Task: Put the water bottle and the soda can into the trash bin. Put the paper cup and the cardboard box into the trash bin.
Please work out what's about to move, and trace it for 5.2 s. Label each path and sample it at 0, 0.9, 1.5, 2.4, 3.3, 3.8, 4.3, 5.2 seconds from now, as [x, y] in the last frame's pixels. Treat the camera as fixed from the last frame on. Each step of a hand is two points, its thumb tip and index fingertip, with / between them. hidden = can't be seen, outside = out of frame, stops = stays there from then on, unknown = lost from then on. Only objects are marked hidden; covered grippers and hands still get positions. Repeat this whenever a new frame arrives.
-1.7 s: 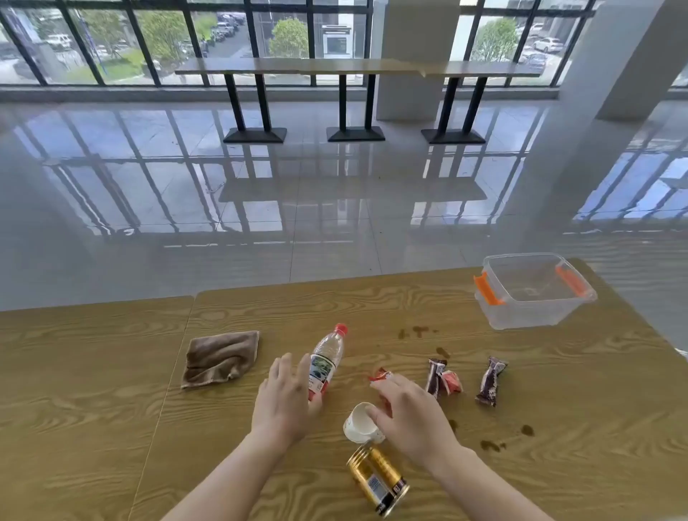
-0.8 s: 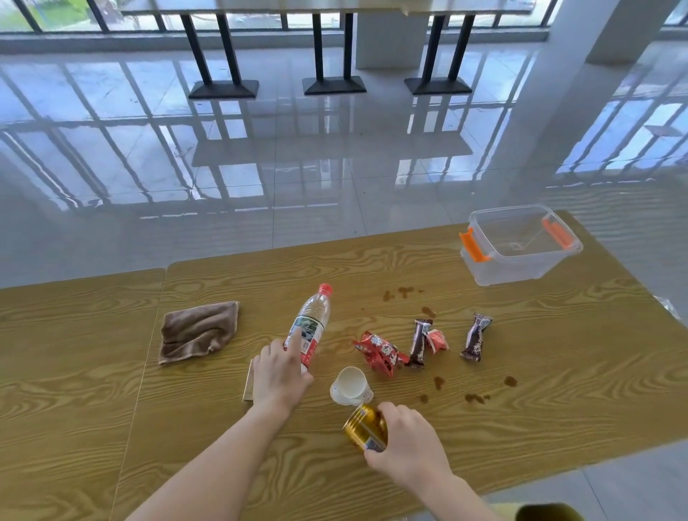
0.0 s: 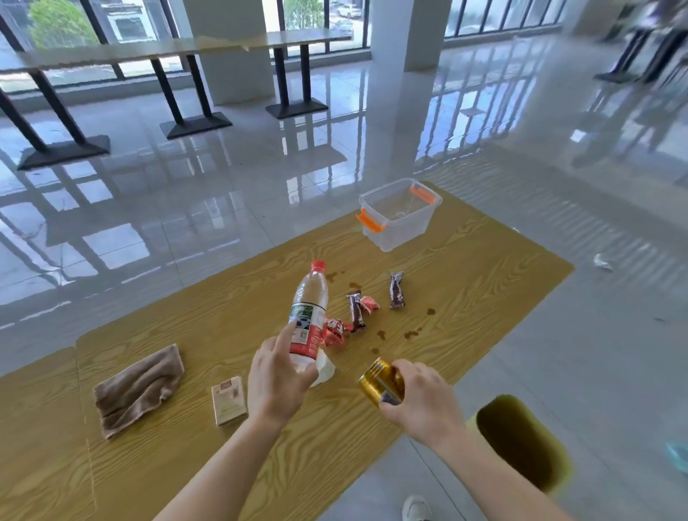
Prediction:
clear water bottle with red cap: [307, 315] [558, 385] [501, 438] [497, 441] [488, 442] stops
gold soda can: [383, 385] [585, 421] [533, 457] [513, 466] [502, 471] stops
left hand: [315, 364]/[292, 319] [590, 424]/[569, 373] [526, 456]/[508, 429] [512, 432]/[509, 426] [563, 391]/[556, 364] [556, 365]/[541, 328] [424, 364]/[395, 327] [254, 382]/[229, 363]
right hand: [379, 398]/[390, 365] [599, 426]/[607, 409] [541, 453]/[555, 450] [531, 456]/[532, 453] [582, 399]/[584, 389] [570, 364]/[573, 336] [447, 354]/[441, 322] [307, 361]/[289, 344]

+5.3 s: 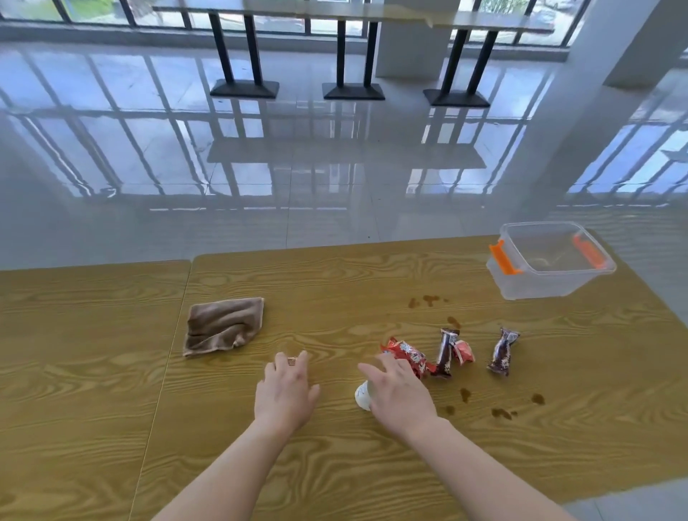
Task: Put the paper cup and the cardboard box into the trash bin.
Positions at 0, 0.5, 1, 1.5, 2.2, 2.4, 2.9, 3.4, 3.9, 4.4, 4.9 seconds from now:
white paper cup: [364, 395] [364, 391] [398, 398] [499, 440] outside outside outside outside outside stops
small tan cardboard box: [290, 363] [288, 356] [365, 347] [478, 393] outside outside outside outside outside stops
left hand: [319, 381]/[303, 350] [289, 375]/[301, 354] [353, 375]/[369, 335] [478, 419]/[507, 384] outside outside outside outside outside outside outside
right hand: [378, 389]/[361, 358] [378, 390]/[367, 369] [408, 406]/[409, 373] [524, 460]/[530, 425] outside outside outside outside outside outside outside

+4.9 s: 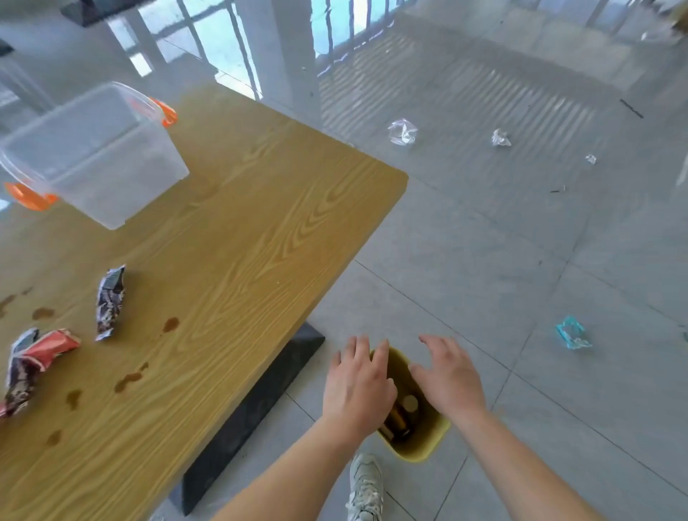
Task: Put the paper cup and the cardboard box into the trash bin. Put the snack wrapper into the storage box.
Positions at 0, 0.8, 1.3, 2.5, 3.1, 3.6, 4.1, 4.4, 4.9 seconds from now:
large red snack wrapper: outside outside outside outside outside [16, 125] [92, 146] [110, 161] [109, 178]
dark brown snack wrapper: [110, 303] [110, 303] [110, 303] [80, 284] outside [69, 108] [103, 125] [115, 136] [103, 130]
left hand: [386, 371]/[382, 338] [56, 407]/[5, 348] outside outside outside outside [61, 138]/[58, 138] [73, 153]/[68, 149] [37, 145]/[39, 135]
right hand: [411, 361]/[421, 335] [168, 340]/[171, 287] [19, 359]/[22, 322] [85, 275]/[69, 277] outside [67, 96]/[52, 91] [99, 112]/[88, 116] [116, 126]/[99, 126] [104, 124]/[93, 125]

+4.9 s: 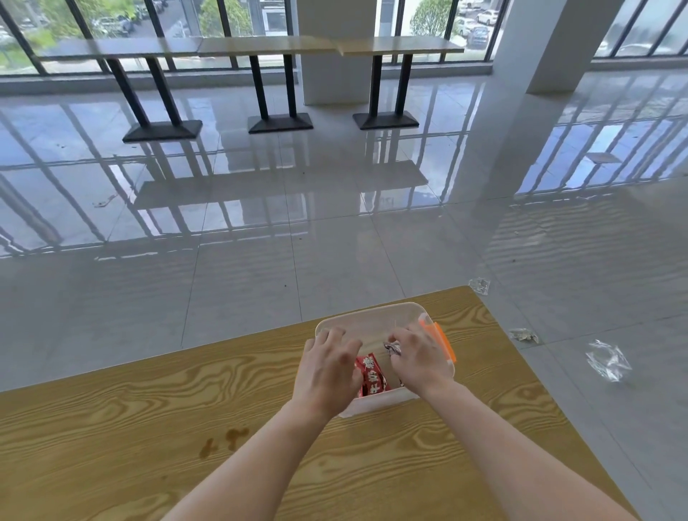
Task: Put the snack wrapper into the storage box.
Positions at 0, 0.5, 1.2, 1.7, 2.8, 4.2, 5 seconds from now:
dark brown snack wrapper: [393, 348] [397, 354] [401, 361] stops
dark brown snack wrapper: outside outside outside outside [272, 388] [365, 353] [352, 353]
small pink snack packet: outside outside outside outside [319, 388] [385, 357] [388, 359]
left hand: [354, 363]/[356, 345] [275, 419]/[273, 386] outside outside [253, 424]/[258, 393] [358, 348]/[353, 343] [302, 390]/[299, 365]
right hand: [401, 351]/[388, 339] [336, 383]/[326, 361] outside outside [323, 405]/[314, 403] [403, 346]/[397, 359] [366, 358]/[363, 347]

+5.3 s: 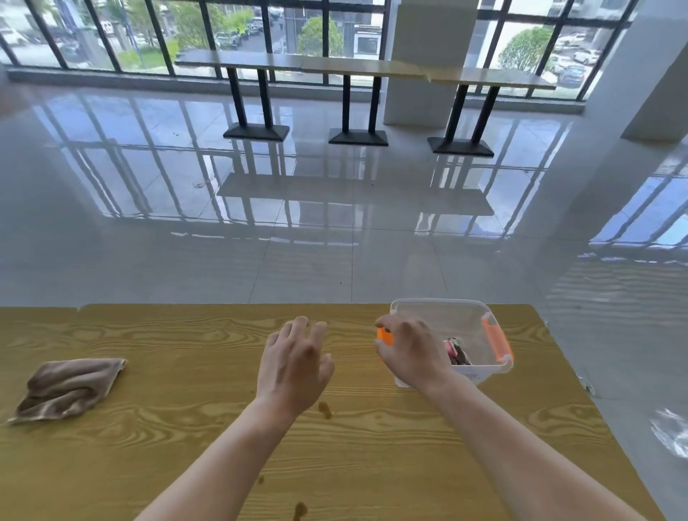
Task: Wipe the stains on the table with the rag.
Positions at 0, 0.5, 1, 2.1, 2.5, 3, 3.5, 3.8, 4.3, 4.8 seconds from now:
brown cloth rag: [68, 388] [68, 388] [68, 388] [156, 442] outside outside outside outside outside outside
left hand: [327, 355]/[321, 327] [154, 430]/[140, 401] [57, 487]/[34, 465] [70, 494]/[47, 467] [139, 509]/[147, 472] [154, 510]/[154, 473] [186, 511]/[182, 473] [188, 515]/[182, 467] stops
right hand: [379, 339]/[378, 325] [208, 394]/[211, 374] [86, 431]/[88, 407] [164, 458]/[155, 464] outside outside outside outside/[377, 502] outside outside/[241, 515]

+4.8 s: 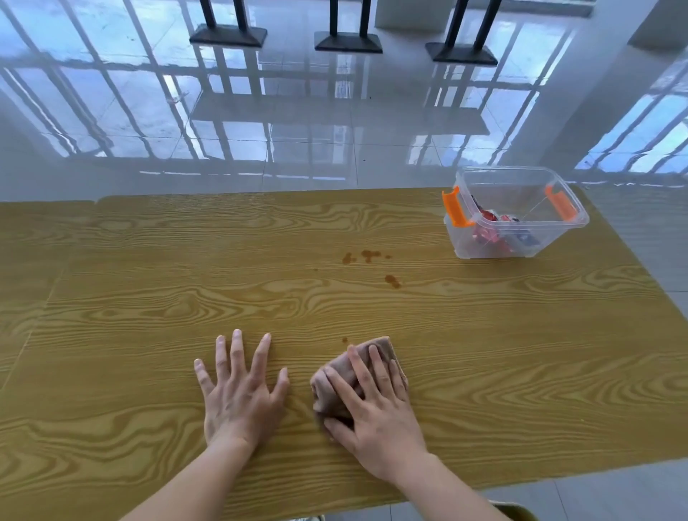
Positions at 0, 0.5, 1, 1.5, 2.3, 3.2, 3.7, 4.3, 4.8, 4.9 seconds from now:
brown cloth rag: [356, 378] [366, 362] [407, 350] [377, 344] [361, 287] [406, 247] [403, 242] [383, 248] [376, 271] [343, 299]
left hand: [284, 368]/[264, 333] [285, 369]/[267, 335] [283, 326]/[261, 298] [283, 326]/[259, 297] [282, 326]/[259, 299] stops
right hand: [330, 418]/[335, 365] [345, 405]/[347, 357] [387, 386]/[392, 340] [357, 386]/[360, 343] [326, 304]/[346, 272] [381, 257]/[396, 235] [380, 251]/[395, 232] [371, 261]/[375, 253] [352, 296]/[358, 264] [328, 334]/[330, 297]

